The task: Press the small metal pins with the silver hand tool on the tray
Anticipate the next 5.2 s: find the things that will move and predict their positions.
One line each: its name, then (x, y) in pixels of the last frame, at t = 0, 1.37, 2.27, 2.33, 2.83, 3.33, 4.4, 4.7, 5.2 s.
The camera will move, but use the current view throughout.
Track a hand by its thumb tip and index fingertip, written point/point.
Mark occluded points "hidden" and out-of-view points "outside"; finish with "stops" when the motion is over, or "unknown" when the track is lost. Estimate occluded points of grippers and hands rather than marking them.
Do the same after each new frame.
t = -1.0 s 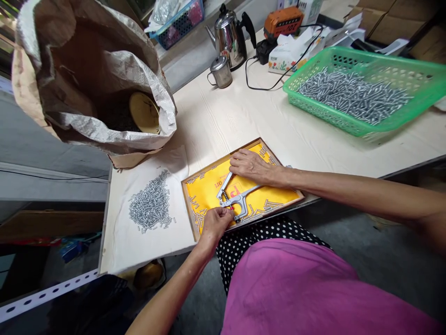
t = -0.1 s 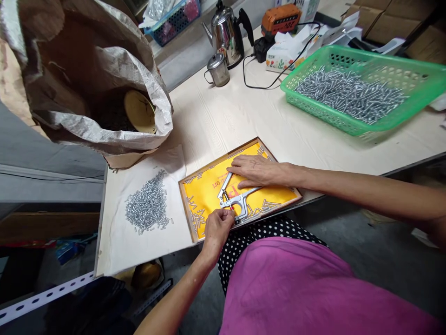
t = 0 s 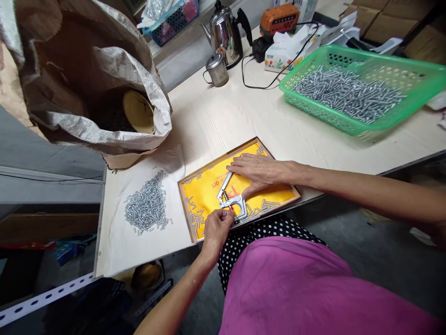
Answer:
silver hand press pliers: (236, 197) (236, 192) (225, 193) (225, 192) (223, 195) (221, 197) (227, 195) stops
left hand: (233, 212)/(232, 222) (237, 194)/(232, 176) (221, 185)/(219, 173) (215, 186)/(215, 181) (218, 206)/(215, 216) (250, 196)/(250, 186) (196, 208)/(194, 205) (182, 205)/(185, 204) (162, 197)/(164, 199)
right hand: (242, 196)/(229, 172) (244, 193)/(235, 178) (238, 185)/(238, 185) (239, 185)/(240, 186) (239, 186)/(241, 187) (228, 165)/(226, 171) unknown

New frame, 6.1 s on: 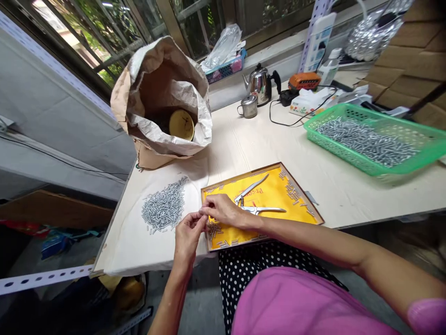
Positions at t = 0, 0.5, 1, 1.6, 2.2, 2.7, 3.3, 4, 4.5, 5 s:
silver hand press pliers: (251, 206) (251, 206) (251, 206) (254, 204) (257, 202) (258, 203) (256, 205) (263, 201) (264, 204) (252, 201)
small metal pin: (203, 214) (191, 224) (190, 221) (241, 215) (242, 218) (244, 220) (244, 220) hidden hidden hidden
left hand: (210, 215)/(206, 216) (195, 226)/(193, 228) (194, 222)/(190, 223) (245, 216)/(240, 220) (246, 219)/(241, 223) (251, 220)/(242, 224) (251, 220)/(241, 227) (261, 210)/(258, 205) (261, 210)/(257, 201) (271, 216)/(271, 218)
right hand: (200, 211)/(204, 214) (188, 220)/(191, 225) (205, 210)/(204, 209) (272, 210)/(272, 216) (272, 211)/(273, 216) (269, 213)/(265, 204) (264, 211)/(262, 192) (267, 205)/(267, 205) (267, 206)/(265, 200) (262, 183)/(265, 187)

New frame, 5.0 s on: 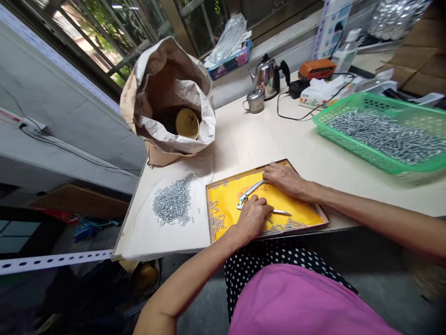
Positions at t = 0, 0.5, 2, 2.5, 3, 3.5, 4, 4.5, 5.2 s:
silver hand press pliers: (253, 198) (254, 205) (257, 201) (255, 202) (256, 202) (256, 202) (257, 203) (260, 203) (265, 198)
small metal pin: hidden hidden (232, 211) (245, 211) (246, 214) (247, 216) (246, 217) hidden hidden
left hand: (273, 212)/(273, 215) (198, 207)/(196, 210) (232, 213)/(232, 215) (250, 211)/(244, 217) (249, 214)/(242, 222) (249, 216)/(242, 225) (248, 214)/(243, 224) (261, 208)/(257, 189) (266, 203)/(263, 198)
right hand: (265, 180)/(268, 183) (265, 184)/(267, 187) (269, 202)/(271, 206) (267, 204)/(270, 207) (266, 206)/(267, 203) (263, 207)/(251, 184) (263, 208)/(255, 184) (263, 207)/(254, 185) (271, 199)/(272, 197)

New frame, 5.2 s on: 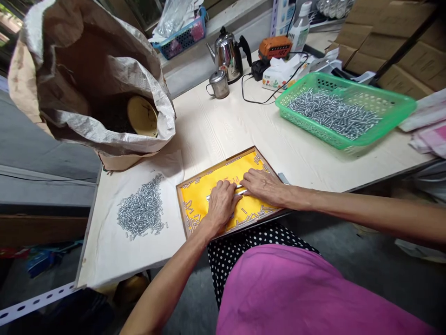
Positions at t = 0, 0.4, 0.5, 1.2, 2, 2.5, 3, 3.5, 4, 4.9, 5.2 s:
silver hand press pliers: (238, 192) (236, 192) (236, 192) (229, 203) (227, 202) (229, 202) (228, 201) (229, 200) (229, 201) (239, 195) (240, 193)
left hand: (240, 196)/(237, 191) (241, 198)/(239, 190) (242, 200)/(242, 197) (218, 197)/(220, 197) (160, 207)/(164, 208) (157, 207)/(162, 209) (220, 212)/(220, 217) (221, 214)/(220, 221) (223, 213)/(220, 223) (241, 200)/(238, 182) (242, 197)/(240, 195)
right hand: (244, 190)/(245, 187) (243, 194)/(243, 182) (243, 184)/(244, 179) (238, 172)/(237, 175) (235, 191)/(240, 189) (238, 205)/(239, 205) (236, 200)/(240, 203) (237, 199)/(238, 202) (240, 205)/(225, 179) (246, 198)/(243, 184) (245, 193)/(248, 192)

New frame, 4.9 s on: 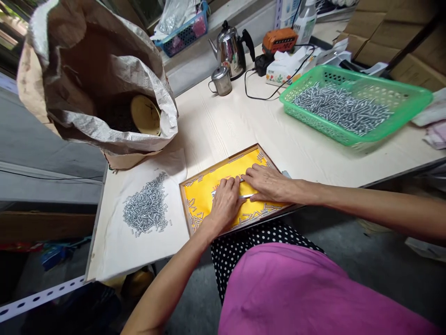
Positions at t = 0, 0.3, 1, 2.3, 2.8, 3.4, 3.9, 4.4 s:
silver hand press pliers: (241, 193) (242, 191) (232, 192) (233, 199) stops
left hand: (243, 198)/(240, 180) (244, 195)/(242, 193) (252, 204)/(251, 207) (222, 209)/(222, 210) (223, 209)/(220, 216) (229, 209)/(219, 219) stops
right hand: (248, 196)/(246, 182) (247, 191)/(250, 190) (243, 170)/(246, 172) (243, 169)/(244, 172) (244, 169)/(244, 173) (243, 169)/(244, 172) (242, 170)/(243, 173) (249, 203)/(236, 175)

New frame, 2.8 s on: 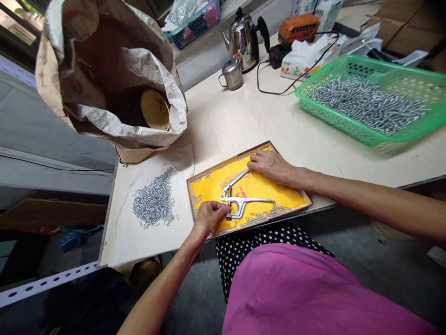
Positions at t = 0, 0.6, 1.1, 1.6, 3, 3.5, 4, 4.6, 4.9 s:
left hand: (230, 207)/(227, 213) (237, 207)/(226, 217) (236, 209)/(224, 217) (236, 209)/(225, 218) (256, 199)/(253, 199) (176, 198)/(175, 202) (175, 219)/(177, 221) (232, 207)/(229, 208) (233, 210)/(228, 213)
right hand: (254, 167)/(254, 170) (253, 166)/(253, 170) (252, 168)/(253, 170) (258, 202)/(245, 173) (252, 175)/(252, 173) (254, 202)/(257, 197) (253, 204)/(257, 203) (253, 201)/(257, 202) (254, 198)/(257, 203)

